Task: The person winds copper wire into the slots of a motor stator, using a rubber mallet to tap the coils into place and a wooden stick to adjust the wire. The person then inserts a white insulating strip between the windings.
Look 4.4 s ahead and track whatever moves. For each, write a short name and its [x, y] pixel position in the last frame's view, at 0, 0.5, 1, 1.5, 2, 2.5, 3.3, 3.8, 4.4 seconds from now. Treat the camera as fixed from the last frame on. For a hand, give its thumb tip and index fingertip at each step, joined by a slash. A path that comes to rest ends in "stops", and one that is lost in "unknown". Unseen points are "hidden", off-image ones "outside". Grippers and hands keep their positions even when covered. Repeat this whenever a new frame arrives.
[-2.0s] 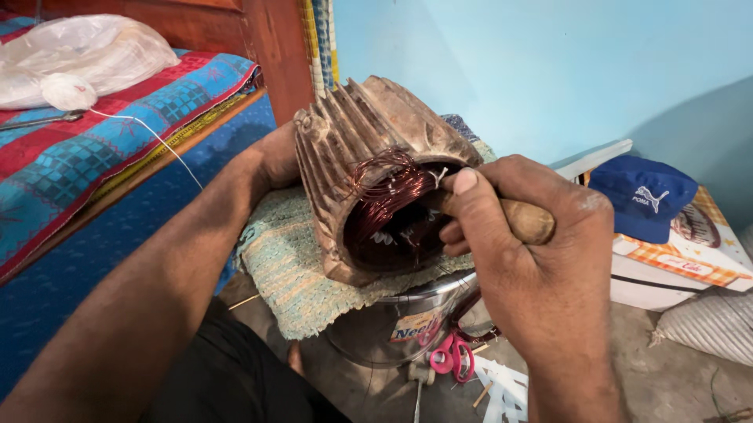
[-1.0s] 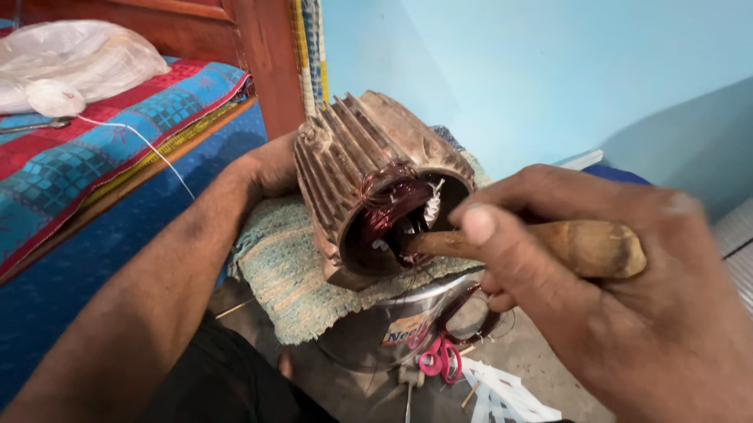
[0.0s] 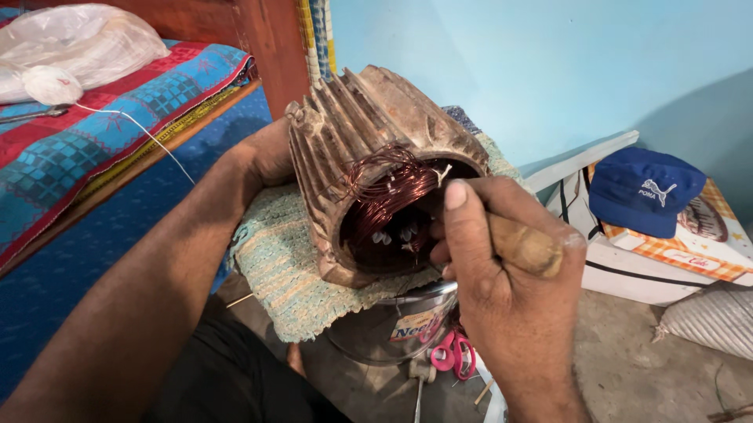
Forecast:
wooden stick: [500, 235] [489, 233] [585, 266] [530, 256] [524, 242] [485, 245] [468, 237] [494, 252] [496, 246]
right hand: [458, 192]/[440, 213] [445, 193]/[434, 217] [550, 233]/[519, 250] [486, 205]/[460, 215] [469, 190]/[452, 203] [437, 202]/[434, 219] [427, 197]/[434, 242] [447, 188]/[437, 225] [454, 197]/[433, 214]

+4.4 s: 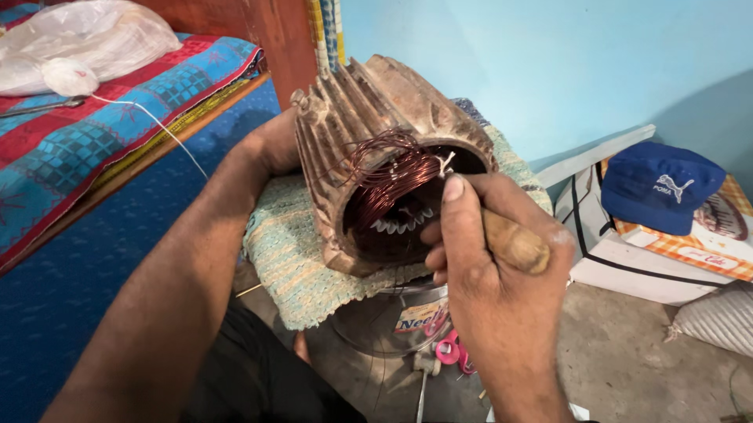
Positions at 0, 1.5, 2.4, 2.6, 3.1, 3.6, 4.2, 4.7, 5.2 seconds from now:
wooden stick: [497, 233] [489, 222] [588, 284] [582, 286] [585, 286] [523, 236] [509, 234] [495, 227] [473, 226]
left hand: [353, 138]/[363, 134] [362, 128]/[376, 132] [360, 133]/[375, 123] [358, 128]/[374, 113] [354, 127]/[365, 111] [354, 140]/[364, 132] [354, 137]/[365, 127] [351, 133]/[360, 127] [352, 140]/[364, 136]
right hand: [454, 182]/[434, 200] [445, 171]/[427, 193] [498, 195]/[475, 217] [532, 216]/[507, 238] [567, 189]/[522, 200] [487, 198]/[462, 207] [456, 184]/[436, 199] [451, 181]/[433, 202] [433, 183]/[425, 213]

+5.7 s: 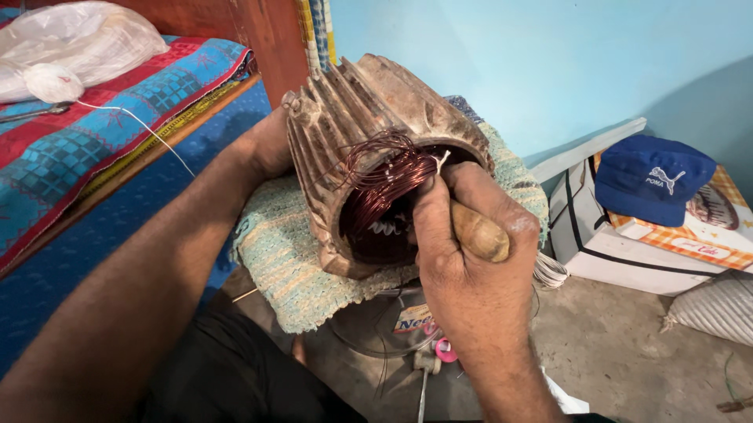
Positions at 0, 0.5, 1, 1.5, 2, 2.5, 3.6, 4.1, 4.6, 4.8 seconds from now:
wooden stick: [468, 224] [493, 237] [485, 228] [513, 220] [557, 256] [492, 230] [534, 259] [573, 320] [530, 280] [536, 271]
left hand: [347, 122]/[361, 124] [350, 128]/[361, 130] [351, 138]/[362, 130] [348, 138]/[358, 134] [348, 147]/[361, 132] [349, 151]/[361, 142] [349, 117]/[369, 114] [350, 121]/[369, 117] [347, 118]/[364, 108] [348, 130]/[362, 126]
right hand: [430, 184]/[426, 220] [437, 166]/[419, 205] [443, 178]/[424, 201] [467, 176]/[443, 207] [515, 192]/[472, 212] [451, 180]/[429, 200] [480, 200]/[452, 230] [546, 271]/[512, 282] [501, 212]/[468, 220] [506, 221]/[474, 227]

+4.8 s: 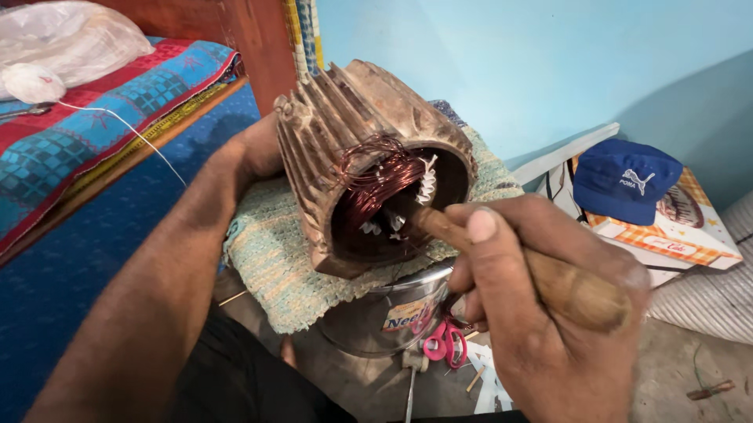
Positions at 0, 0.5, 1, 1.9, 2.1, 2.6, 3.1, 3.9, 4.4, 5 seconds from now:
wooden stick: [520, 263] [506, 255] [464, 233] [475, 222] [468, 222] [529, 267] [494, 245] [503, 253] [523, 255] [503, 253]
left hand: [338, 133]/[353, 129] [335, 139]/[345, 133] [341, 135]/[354, 132] [338, 150]/[350, 138] [336, 148]/[345, 143] [338, 143]/[352, 131] [335, 146]/[347, 139] [339, 144]/[353, 138] [341, 128]/[355, 131] [342, 136]/[357, 137]
right hand: [492, 218]/[462, 223] [461, 213]/[442, 221] [422, 197]/[415, 226] [435, 181]/[419, 211] [433, 182]/[413, 209] [474, 202]/[450, 231] [462, 190]/[436, 221] [447, 205]/[428, 224] [479, 202]/[453, 209] [443, 195]/[424, 223]

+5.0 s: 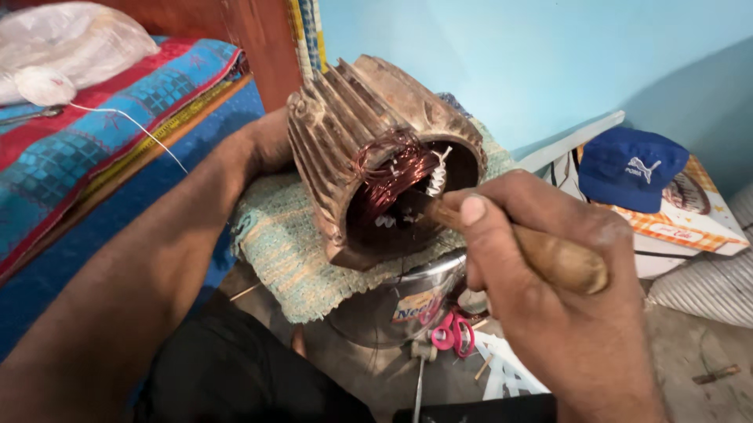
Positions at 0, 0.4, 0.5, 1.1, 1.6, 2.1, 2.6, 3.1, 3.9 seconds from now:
wooden stick: [515, 241] [557, 267] [579, 312] [460, 265] [458, 276] [409, 257] [450, 269] [464, 274] outside
left hand: [351, 132]/[365, 132] [349, 127]/[365, 121] [345, 126]/[364, 120] [347, 117]/[365, 113] [354, 124]/[368, 114] [346, 136]/[360, 103] [346, 135]/[358, 103] [331, 145]/[340, 141] [327, 114]/[340, 125]
right hand: [457, 187]/[439, 215] [547, 230]/[516, 237] [500, 254]/[482, 233] [399, 250]/[412, 212] [395, 251]/[408, 219] [406, 237]/[416, 224] [411, 272]/[409, 235] [408, 272]/[405, 231] [473, 373]/[483, 369]

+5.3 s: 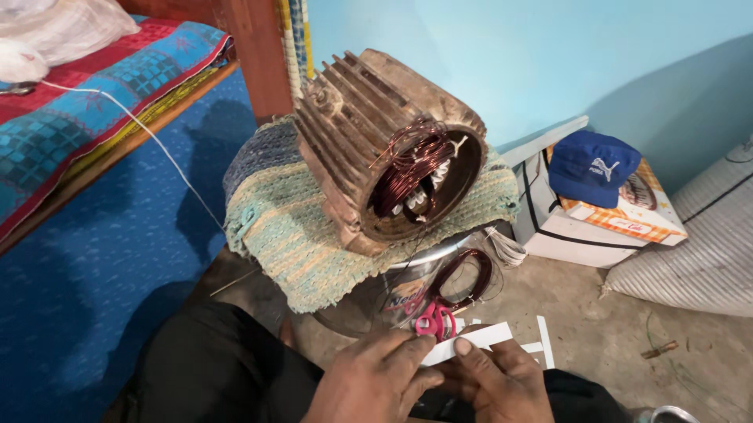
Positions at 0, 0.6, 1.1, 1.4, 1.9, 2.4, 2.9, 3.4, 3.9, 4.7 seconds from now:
white insulating strip: [466, 343] [460, 347] [419, 329] [444, 322] [449, 333] [437, 332] [469, 275] [470, 240] [400, 237] [527, 223]
left hand: [431, 377]/[423, 340] [405, 368]/[406, 336] [393, 347]/[402, 326] [398, 346]/[401, 310] [400, 347]/[397, 324] [410, 360]/[404, 344] [373, 220]/[302, 126] [371, 266]/[371, 206] [375, 269]/[372, 194] [371, 284]/[375, 209]
right hand: [465, 345]/[459, 327] [460, 344]/[471, 301] [426, 341]/[425, 313] [441, 344]/[444, 299] [441, 351]/[442, 316] [461, 369]/[455, 316] [480, 283]/[484, 257] [444, 254]/[441, 235] [419, 239]/[401, 205] [490, 263]/[480, 233]

